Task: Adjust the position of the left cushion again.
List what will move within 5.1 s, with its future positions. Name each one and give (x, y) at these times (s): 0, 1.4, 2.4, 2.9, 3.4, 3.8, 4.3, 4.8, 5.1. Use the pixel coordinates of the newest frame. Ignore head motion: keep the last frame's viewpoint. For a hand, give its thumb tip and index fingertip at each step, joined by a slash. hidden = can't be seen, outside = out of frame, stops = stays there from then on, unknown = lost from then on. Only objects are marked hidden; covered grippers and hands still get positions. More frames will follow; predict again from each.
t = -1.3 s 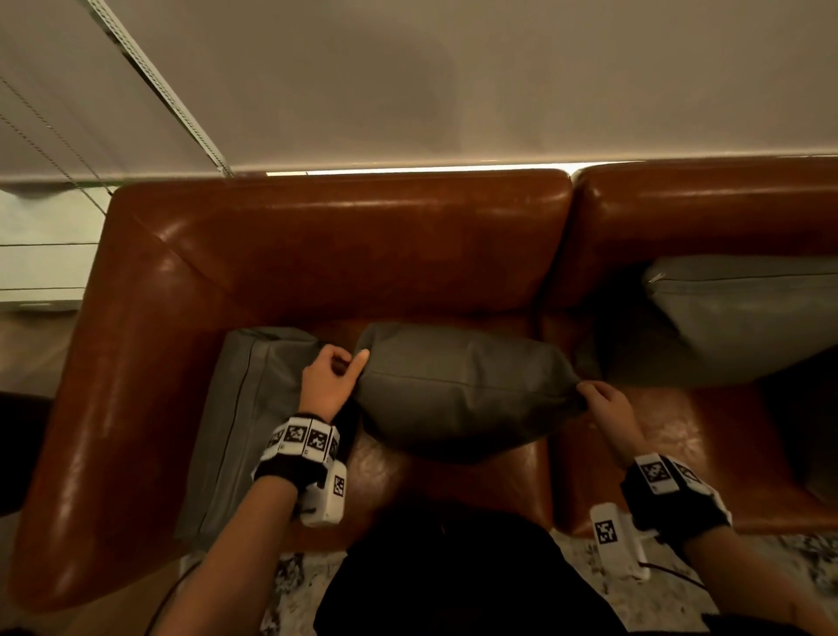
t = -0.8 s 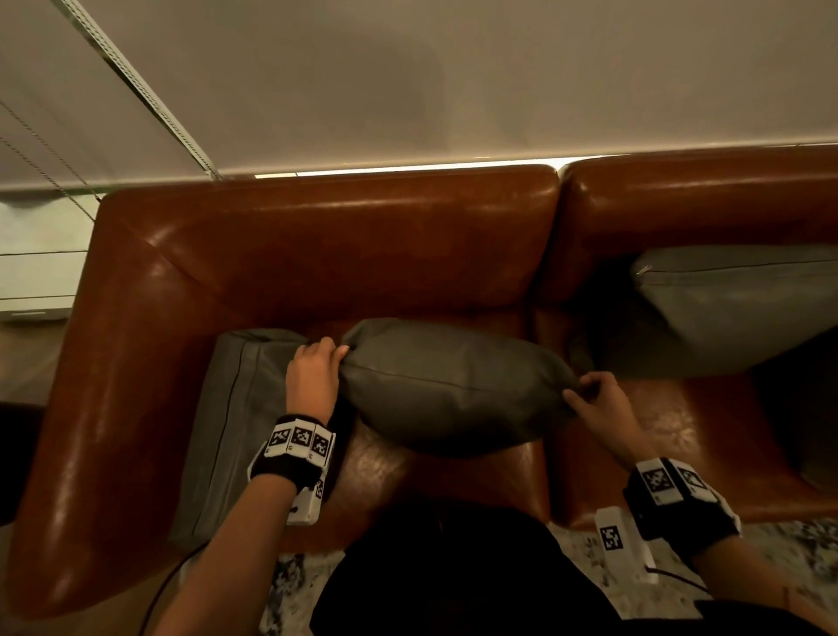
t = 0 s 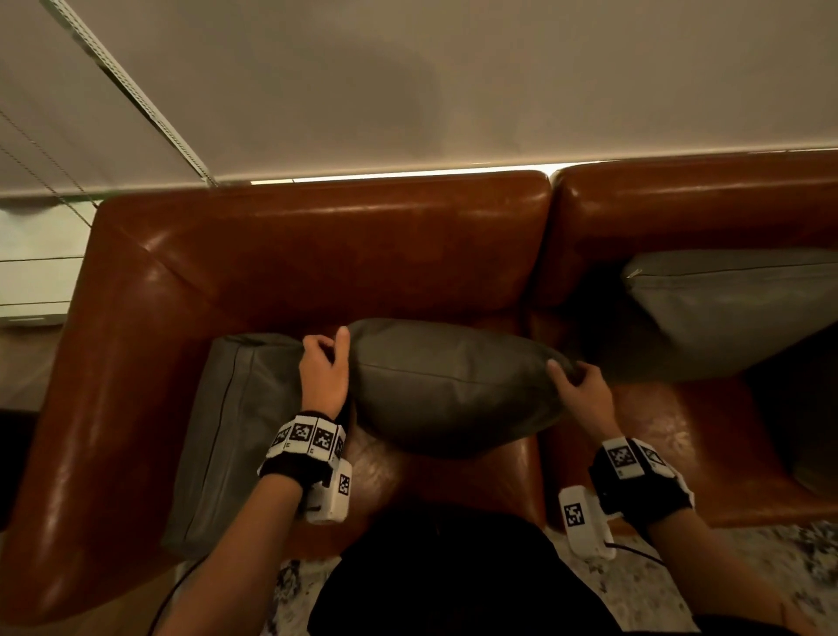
grey zippered cushion: (456, 384) (450, 392) (451, 383) (459, 365) (467, 310) (460, 296) (456, 283) (460, 298) (446, 306)
left hand: (341, 332)/(335, 342) (343, 351)/(331, 341) (329, 342)/(328, 356) (324, 367)/(313, 374) (397, 347)/(353, 310) (381, 292)/(328, 276) (415, 308)/(426, 243) (439, 312)/(442, 260) (424, 320)/(427, 277)
right hand: (552, 364)/(576, 366) (589, 384)/(587, 382) (561, 360)/(567, 367) (519, 290)/(527, 311) (367, 322)/(353, 296) (503, 358)/(459, 345) (478, 361)/(454, 360) (483, 330)/(485, 268) (472, 309)/(459, 266)

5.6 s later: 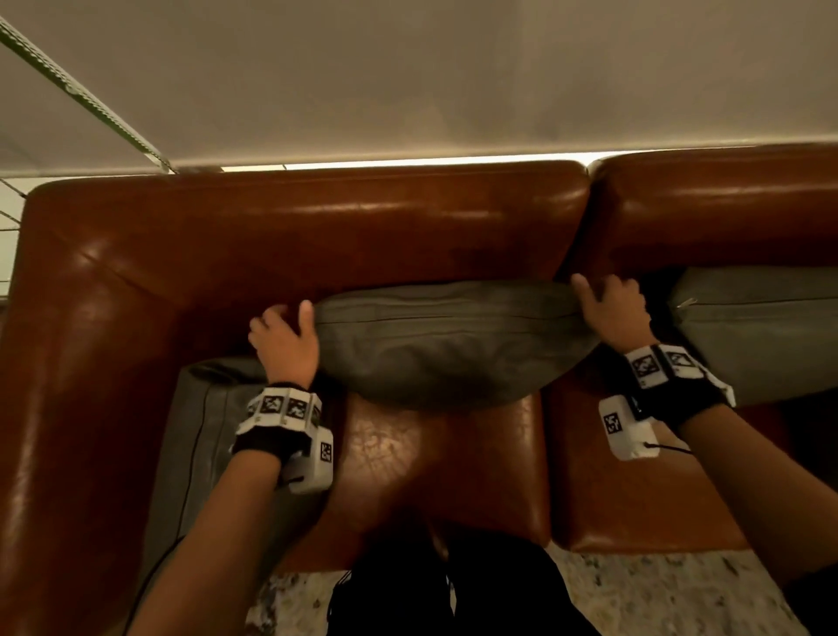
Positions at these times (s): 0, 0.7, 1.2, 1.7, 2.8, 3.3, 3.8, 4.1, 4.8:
left hand: (303, 302)/(284, 309) (317, 299)/(316, 322) (313, 287)/(315, 298) (314, 299)/(313, 308) (385, 294)/(377, 276) (339, 319)/(335, 295) (298, 321)/(289, 333) (307, 332)/(300, 341) (313, 300)/(313, 314)
right hand: (566, 274)/(594, 285) (586, 287)/(587, 322) (555, 270)/(573, 261) (474, 314)/(471, 295) (597, 305)/(597, 323) (588, 311)/(591, 328) (609, 296)/(604, 314) (611, 328)/(606, 334) (578, 279)/(580, 291)

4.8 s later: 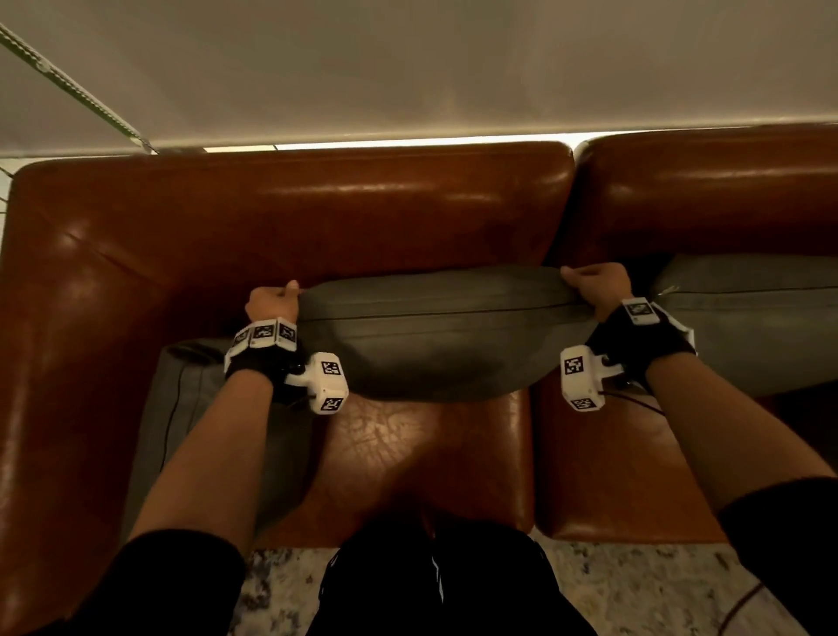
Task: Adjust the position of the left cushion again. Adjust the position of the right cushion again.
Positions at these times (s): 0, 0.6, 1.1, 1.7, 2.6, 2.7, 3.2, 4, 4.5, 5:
grey zippered cushion: (203, 443) (203, 443) (203, 443) (203, 443) (203, 443) (203, 443) (228, 440) (267, 494) (260, 493) (288, 500)
left hand: (291, 280)/(292, 295) (301, 287)/(307, 307) (268, 301)/(271, 320) (258, 294)/(272, 319) (255, 361)/(249, 358) (224, 409)/(218, 403) (124, 565)/(160, 577) outside/(139, 621) outside/(118, 635) outside
right hand: (561, 264)/(565, 276) (599, 276)/(600, 294) (587, 266)/(581, 299) (600, 270)/(606, 312) (593, 285)/(612, 283) (572, 284)/(597, 268) (250, 358)/(250, 335) (270, 474)/(277, 446) (268, 450)/(270, 454) (275, 443)/(265, 464)

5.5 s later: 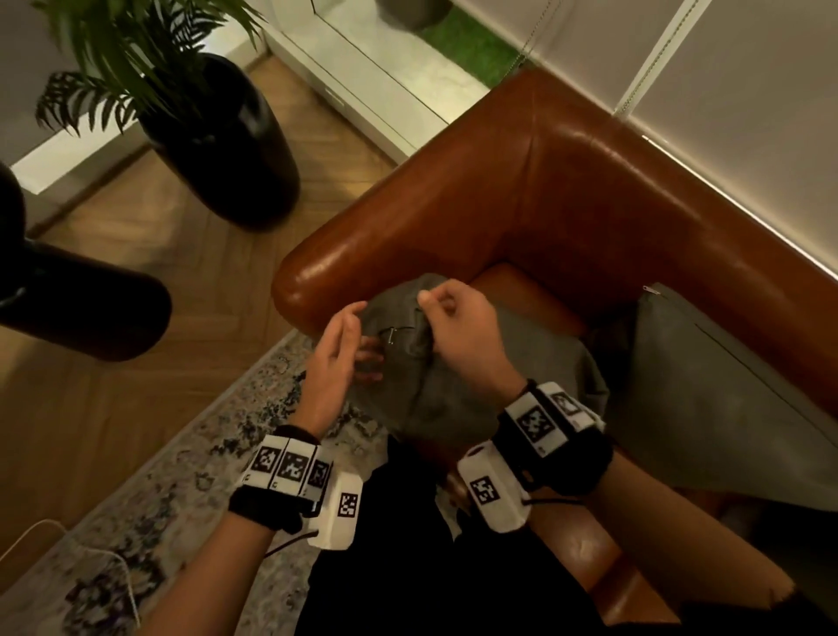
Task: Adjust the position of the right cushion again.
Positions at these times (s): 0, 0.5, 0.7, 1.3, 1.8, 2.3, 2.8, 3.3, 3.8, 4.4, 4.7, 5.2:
grey zippered cushion: (471, 367) (457, 362) (457, 360) (453, 361) (453, 366) (454, 365) (452, 363) (412, 370) (448, 360) (475, 351) (474, 353) (455, 363)
left hand: (356, 319)/(373, 303) (363, 344)/(355, 325) (372, 339)/(360, 328) (335, 344)/(328, 346) (330, 351)/(323, 354) (327, 355)/(329, 368) (327, 349)/(321, 371) (301, 329)/(297, 326) (382, 327)/(375, 343) (384, 387)/(381, 389) (403, 378)/(393, 401) (349, 351)/(345, 359)
right hand: (423, 287)/(425, 309) (548, 359)/(580, 349) (540, 358)/(552, 374) (572, 324)/(571, 317) (562, 316)/(566, 328) (573, 317)/(568, 337) (567, 313)/(578, 323) (455, 325)/(448, 318) (504, 324)/(528, 284) (572, 289)/(579, 305) (571, 298)/(579, 314) (559, 316)/(565, 330)

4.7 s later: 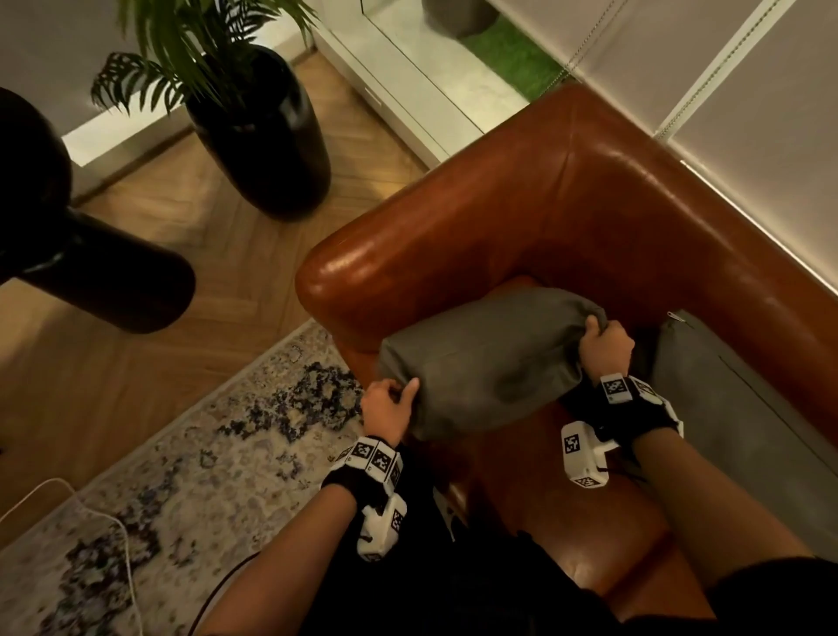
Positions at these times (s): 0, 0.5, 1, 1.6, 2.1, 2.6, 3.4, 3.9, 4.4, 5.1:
grey zippered cushion: (487, 362) (468, 371) (436, 363) (531, 258) (493, 300) (495, 272) (503, 293) (501, 300) (500, 307) (510, 292)
left hand: (415, 379)/(403, 401) (366, 346)/(360, 354) (305, 356)/(299, 360) (405, 351)/(412, 358) (388, 310)/(383, 325) (459, 307)/(455, 245) (479, 295)/(465, 268) (486, 332)/(472, 284) (410, 327)/(400, 339) (396, 315)/(393, 326)
right hand: (592, 317)/(599, 334) (578, 333)/(583, 349) (554, 304)/(566, 331) (418, 306)/(435, 309) (533, 367)/(522, 330) (515, 340)/(507, 286) (538, 301)/(500, 227) (529, 325)/(492, 271) (575, 240)/(581, 253) (503, 254)/(498, 235)

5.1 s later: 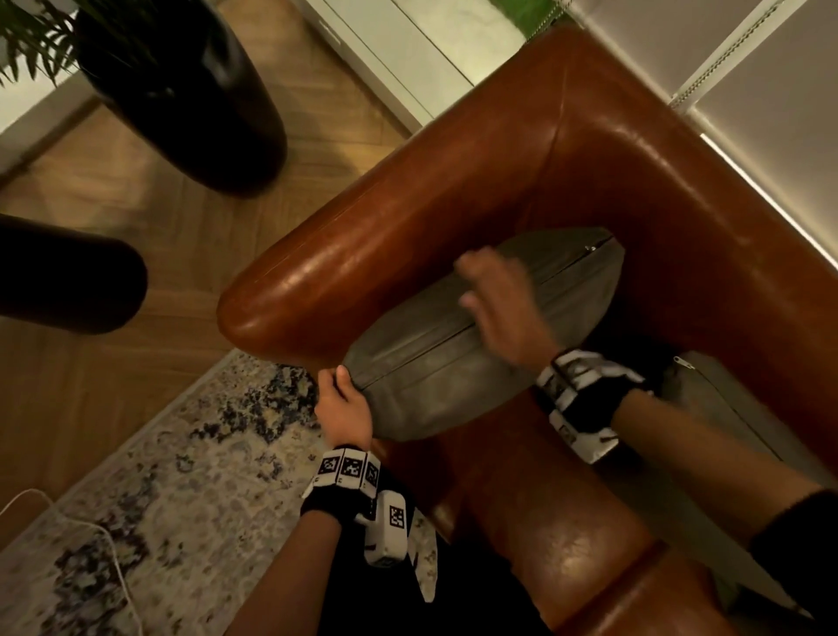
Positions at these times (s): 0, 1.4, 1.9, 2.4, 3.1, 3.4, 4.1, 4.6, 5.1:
grey zippered cushion: (478, 336) (469, 331) (476, 317) (480, 326) (471, 335) (472, 333) (472, 336) (470, 339) (474, 330)
left hand: (338, 368)/(339, 375) (343, 396)/(346, 413) (434, 348)/(419, 316) (450, 382)/(433, 343) (335, 402)/(341, 415) (331, 372)/(350, 386) (364, 409)/(347, 400) (333, 390)/(337, 392) (349, 402)/(354, 425)
right hand: (467, 293)/(462, 261) (586, 231)/(592, 246) (596, 217)/(601, 232) (592, 229)/(599, 241) (590, 221)/(592, 233) (578, 206)/(579, 230) (610, 262)/(608, 274) (591, 240)/(581, 246) (590, 216)/(593, 221)

